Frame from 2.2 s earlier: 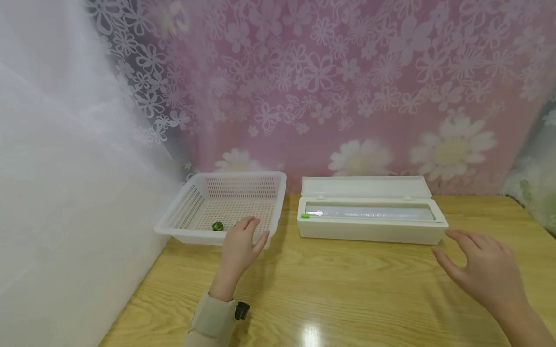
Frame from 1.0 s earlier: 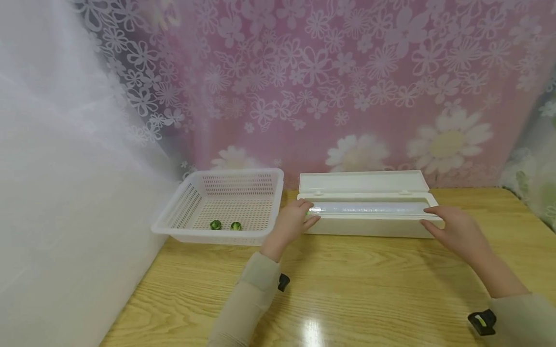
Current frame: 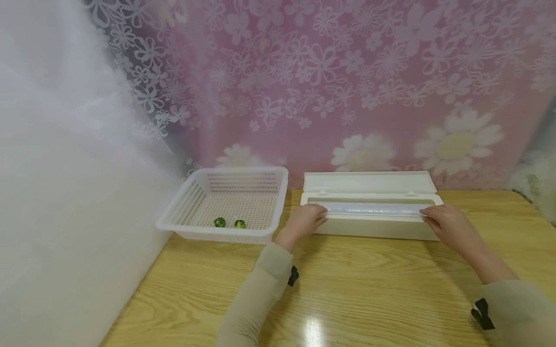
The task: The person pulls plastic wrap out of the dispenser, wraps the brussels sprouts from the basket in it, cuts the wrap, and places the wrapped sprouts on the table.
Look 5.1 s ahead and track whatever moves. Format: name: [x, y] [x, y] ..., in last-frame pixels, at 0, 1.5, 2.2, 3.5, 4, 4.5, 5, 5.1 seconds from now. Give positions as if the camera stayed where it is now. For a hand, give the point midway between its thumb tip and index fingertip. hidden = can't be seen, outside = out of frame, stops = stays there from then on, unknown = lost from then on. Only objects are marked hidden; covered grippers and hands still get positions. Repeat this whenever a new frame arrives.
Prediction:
clear plastic wrap sheet: [373, 211] [373, 209] [374, 206] [374, 205] [376, 204] [377, 203] [381, 200] [381, 200]
left hand: [333, 216] [328, 209] [328, 203] [327, 195] [326, 193] [326, 189] [326, 185] [326, 184]
right hand: [426, 216] [429, 209] [431, 205] [433, 198] [439, 199] [448, 191] [461, 190] [464, 189]

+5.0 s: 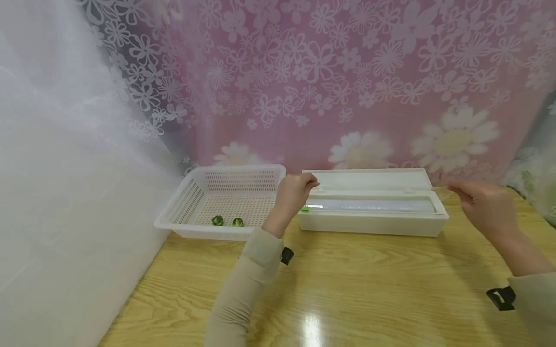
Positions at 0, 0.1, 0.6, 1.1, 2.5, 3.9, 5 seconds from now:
clear plastic wrap sheet: [378, 198] [379, 197] [381, 195] [385, 195] [394, 212] [381, 240] [379, 247]
left hand: [324, 183] [324, 182] [325, 177] [325, 175] [349, 232] [324, 263] [321, 273]
right hand: [456, 187] [460, 186] [475, 181] [483, 177] [483, 192] [466, 256] [463, 287]

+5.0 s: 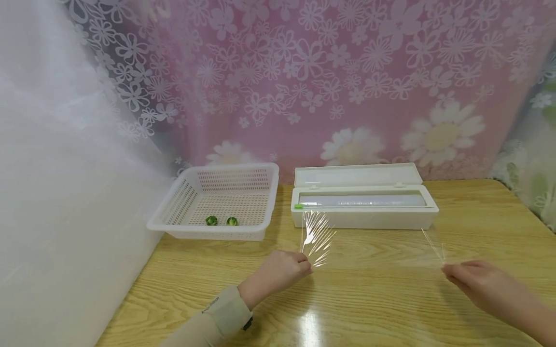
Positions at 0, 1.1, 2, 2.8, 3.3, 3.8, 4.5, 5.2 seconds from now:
left hand: [315, 269] [310, 272] [313, 278] [316, 275] [314, 274] [313, 273] [309, 244] [281, 217]
right hand: [452, 278] [436, 287] [430, 287] [425, 278] [421, 283] stops

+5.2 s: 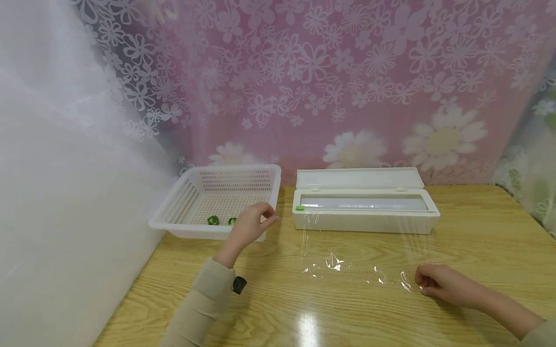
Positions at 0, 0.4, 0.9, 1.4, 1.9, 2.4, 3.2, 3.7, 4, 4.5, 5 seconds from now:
green brussels sprout: [232, 222] [232, 222] [232, 222] [232, 222] [234, 222] [235, 222] [235, 213] [240, 196] [251, 194] [275, 199] [305, 209]
left hand: [283, 218] [261, 211] [245, 209] [246, 211] [246, 222] [240, 225] [243, 216] [251, 198] [260, 195] [284, 201] [314, 211]

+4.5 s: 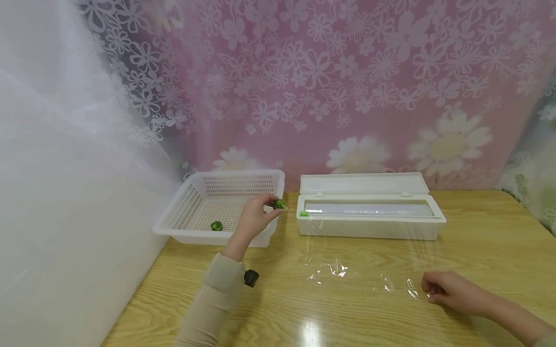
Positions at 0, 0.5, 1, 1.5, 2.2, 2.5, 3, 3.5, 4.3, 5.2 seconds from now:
green brussels sprout: [280, 204] [310, 215] [337, 225] [363, 243] [366, 271] stops
left hand: [288, 206] [318, 216] [345, 224] [369, 248] [370, 275] [370, 274] [371, 271] [371, 270] [351, 271] [331, 286]

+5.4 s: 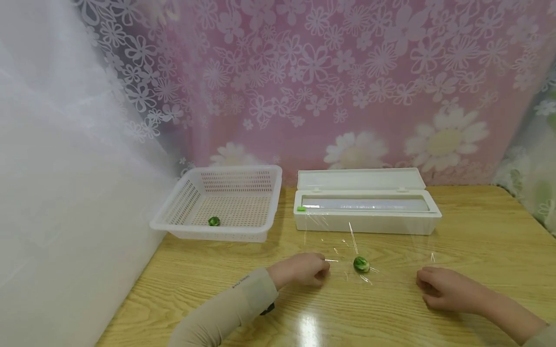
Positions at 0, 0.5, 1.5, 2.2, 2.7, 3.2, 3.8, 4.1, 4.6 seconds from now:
green brussels sprout: [361, 265] [361, 265] [361, 265] [360, 252] stops
clear plastic wrap sheet: [370, 250] [370, 249] [370, 247] [371, 243] [369, 241] [369, 241] [369, 241] [368, 238] [367, 236]
left hand: [327, 279] [329, 275] [327, 262] [328, 249] [323, 244] [322, 248] [344, 247] [360, 254] [361, 252]
right hand: [427, 291] [419, 285] [429, 271] [421, 264] [423, 254] [420, 256] [400, 255] [381, 259] [373, 254]

